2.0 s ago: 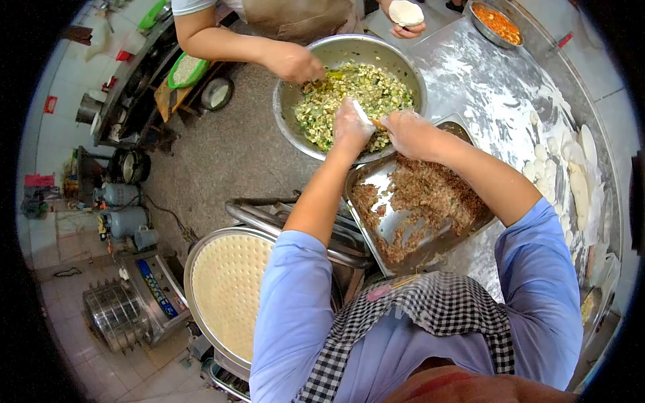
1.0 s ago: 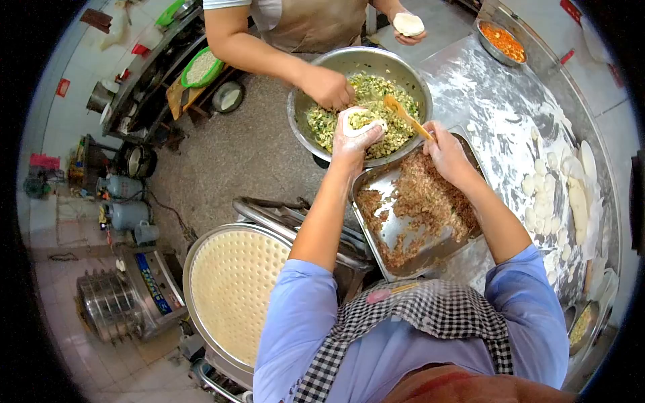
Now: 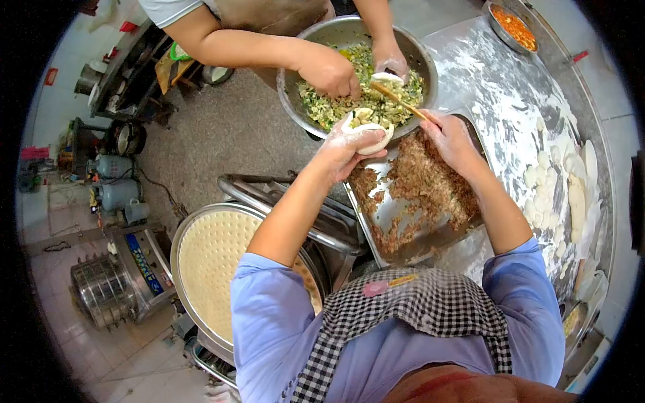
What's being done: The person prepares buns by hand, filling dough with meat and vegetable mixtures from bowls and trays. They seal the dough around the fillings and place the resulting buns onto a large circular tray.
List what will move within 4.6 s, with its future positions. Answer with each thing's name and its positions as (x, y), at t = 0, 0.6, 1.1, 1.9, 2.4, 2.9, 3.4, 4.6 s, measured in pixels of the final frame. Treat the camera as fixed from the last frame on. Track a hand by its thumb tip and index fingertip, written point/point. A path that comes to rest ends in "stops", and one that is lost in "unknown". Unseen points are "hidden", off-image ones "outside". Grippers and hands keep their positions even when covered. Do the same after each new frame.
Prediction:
wooden filling spatula: (399, 102) (403, 109) (460, 285) (387, 328) (295, 356) (251, 362) (393, 331) (523, 294)
white dough bun: (367, 132) (374, 140) (433, 264) (374, 332) (294, 347) (280, 343) (285, 331) (285, 331)
left hand: (380, 133)/(378, 118) (392, 164)/(388, 132) (461, 297)/(467, 253) (345, 357)/(366, 336) (275, 368)/(284, 359) (260, 339)/(271, 331) (361, 341)/(363, 329) (503, 261)/(508, 242)
right hand: (424, 122)/(420, 111) (407, 156)/(398, 146) (468, 305)/(464, 296) (373, 341)/(362, 338) (303, 370)/(303, 363) (279, 366)/(277, 360) (403, 344)/(401, 334) (519, 308)/(517, 303)

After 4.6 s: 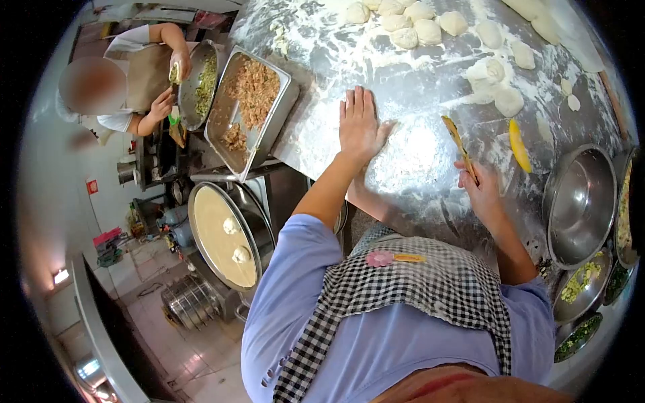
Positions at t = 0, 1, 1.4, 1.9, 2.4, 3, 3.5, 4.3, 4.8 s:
wooden filling spatula: (460, 147) (197, 105) (201, 107) (207, 83) (207, 87) (205, 88) (205, 83) (202, 85) (173, 91)
white dough bun: hidden (226, 138) (175, 139) (191, 102) (222, 85) (217, 85) (214, 88) (213, 89) (181, 105)
left hand: (381, 116)/(365, 91) (234, 138)/(227, 126) (179, 135)/(176, 132) (194, 99)/(192, 95) (228, 86)/(225, 89) (222, 83)/(217, 85) (219, 91)/(211, 87) (217, 90)/(209, 88) (186, 102)/(180, 99)
right hand: (464, 173)/(458, 165) (211, 116)/(219, 115) (199, 98)/(201, 95) (205, 80)/(209, 76) (207, 85)/(210, 83) (205, 83)/(208, 85) (204, 78)/(209, 74) (202, 80)/(207, 80) (178, 91)/(178, 91)

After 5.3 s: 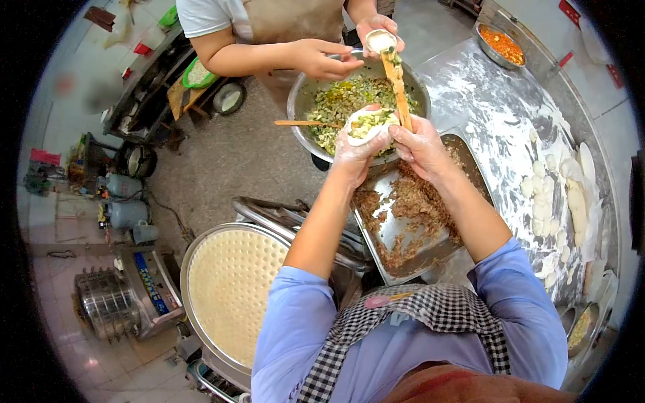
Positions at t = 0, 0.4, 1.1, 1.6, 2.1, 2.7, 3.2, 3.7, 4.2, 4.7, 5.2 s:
wooden filling spatula: (399, 91) (374, 122) (391, 128) (420, 130) stops
white dough bun: (371, 125) (353, 117) (335, 112) (378, 165) (417, 308) (366, 359) (298, 379) (265, 363) (264, 323) (268, 319) (268, 319)
left hand: (388, 140)/(372, 105) (369, 135)/(367, 110) (351, 120)/(344, 107) (399, 169)/(385, 132) (434, 306)/(435, 287) (337, 375)/(344, 350) (284, 388)/(289, 377) (235, 358)/(266, 347) (207, 340)/(217, 321) (422, 333)/(424, 320) (553, 262)/(560, 251)
right hand: (393, 128)/(385, 123) (416, 137)/(393, 123) (413, 130)/(401, 125) (402, 167)/(400, 154) (439, 328)/(428, 330) (361, 355)/(350, 358) (311, 389)/(310, 385) (271, 380)/(256, 376) (263, 329)/(265, 324) (417, 349)/(416, 338) (509, 358)/(513, 351)

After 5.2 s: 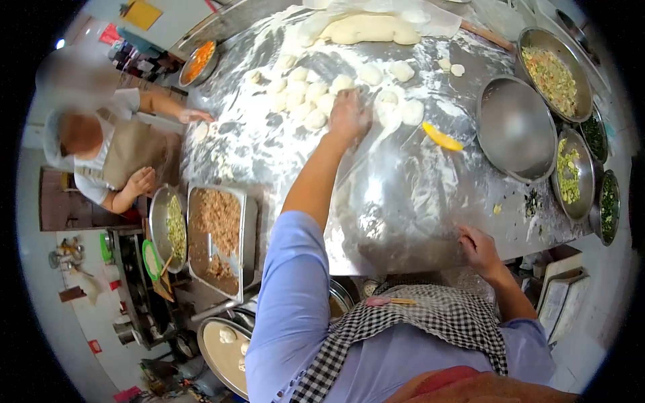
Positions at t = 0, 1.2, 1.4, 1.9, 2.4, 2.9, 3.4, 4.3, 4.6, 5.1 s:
wooden filling spatula: (181, 214) (181, 214) (181, 214) (181, 214) (181, 214) (176, 228) (178, 223) (177, 229) (168, 215) (169, 222)
white dough bun: hidden (333, 199) (336, 196) (344, 189) (238, 250) (173, 289) (172, 251) (189, 230) stops
left hand: (368, 109)/(360, 92) (325, 200)/(316, 188) (369, 186)/(341, 164) (342, 187)/(332, 184) (242, 247)/(236, 234) (171, 279)/(173, 278) (172, 248)/(171, 245) (194, 230)/(190, 231) (191, 230)/(184, 231) (192, 231)/(185, 231)
right hand: (462, 240)/(458, 228) (395, 121)/(388, 108) (431, 180)/(424, 170) (394, 195)/(397, 195) (222, 238)/(229, 231) (176, 220)/(178, 218) (172, 216)/(176, 213) (177, 224)/(181, 221) (170, 213)/(174, 210) (172, 221)/(175, 218)

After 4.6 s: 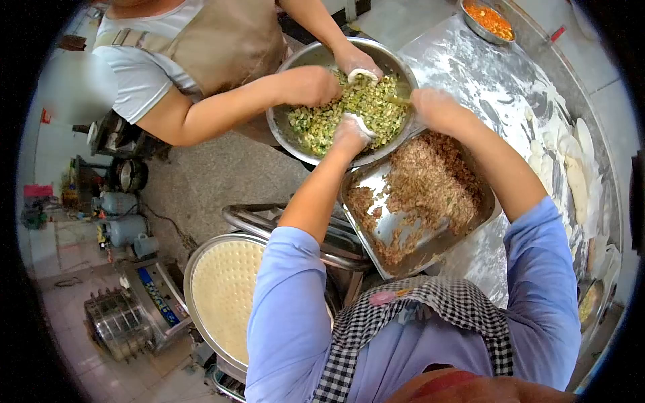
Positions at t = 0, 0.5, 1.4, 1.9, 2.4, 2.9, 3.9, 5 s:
wooden filling spatula: (401, 103) (401, 114) (379, 130) (376, 112) (384, 81) (383, 121) (403, 126) (403, 126)
white dough bun: (360, 126) (361, 129) (356, 127) (340, 116) (366, 132) (350, 146) (380, 273) (318, 363)
left hand: (378, 138)/(355, 121) (378, 139)/(354, 122) (368, 134)/(349, 121) (359, 127)/(338, 106) (388, 153)/(375, 112) (356, 143)/(357, 133) (408, 313)/(403, 300) (297, 390)/(308, 378)
right hand: (414, 110)/(416, 111) (411, 123)/(412, 122) (397, 128)/(395, 130) (416, 133)/(407, 124) (385, 129)/(377, 116) (407, 125)/(398, 114) (425, 336)/(410, 337) (326, 393)/(325, 389)

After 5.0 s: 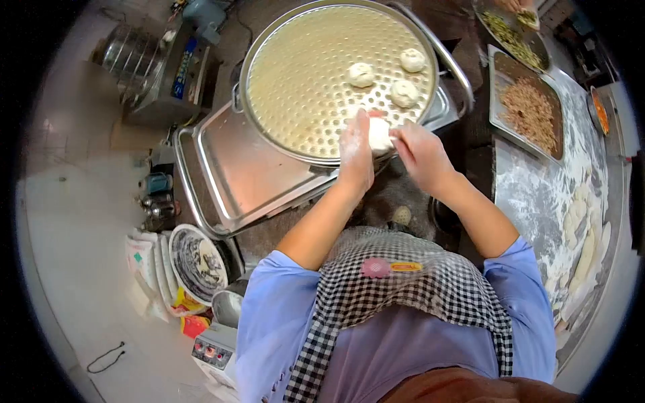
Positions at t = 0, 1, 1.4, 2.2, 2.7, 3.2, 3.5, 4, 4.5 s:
wooden filling spatula: (540, 69) (540, 69) (540, 69) (540, 69) (540, 69) (540, 69) (540, 69) (528, 56) (530, 48)
white dough bun: (378, 135) (309, 129) (309, 129) (309, 129) (309, 129) (309, 129) (309, 129) hidden hidden
white dough bun: hidden hidden (542, 243) (535, 235) (539, 246) (558, 246) (555, 159) (494, 17) (501, 16)
left hand: (360, 114)/(380, 118) (412, 109)/(417, 103) (547, 246)/(550, 239) (534, 231)/(544, 220) (551, 249)/(553, 240) (563, 233)/(563, 229) (561, 162)/(562, 152) (507, 24)/(503, 21) (513, 23)/(509, 22)
right hand: (393, 144)/(396, 139) (410, 183)/(411, 163) (501, 304)/(505, 297) (524, 303)/(526, 296) (522, 300)/(523, 293) (564, 252)/(558, 247) (580, 155)/(579, 156) (536, 63)/(537, 66) (534, 55)/(536, 59)

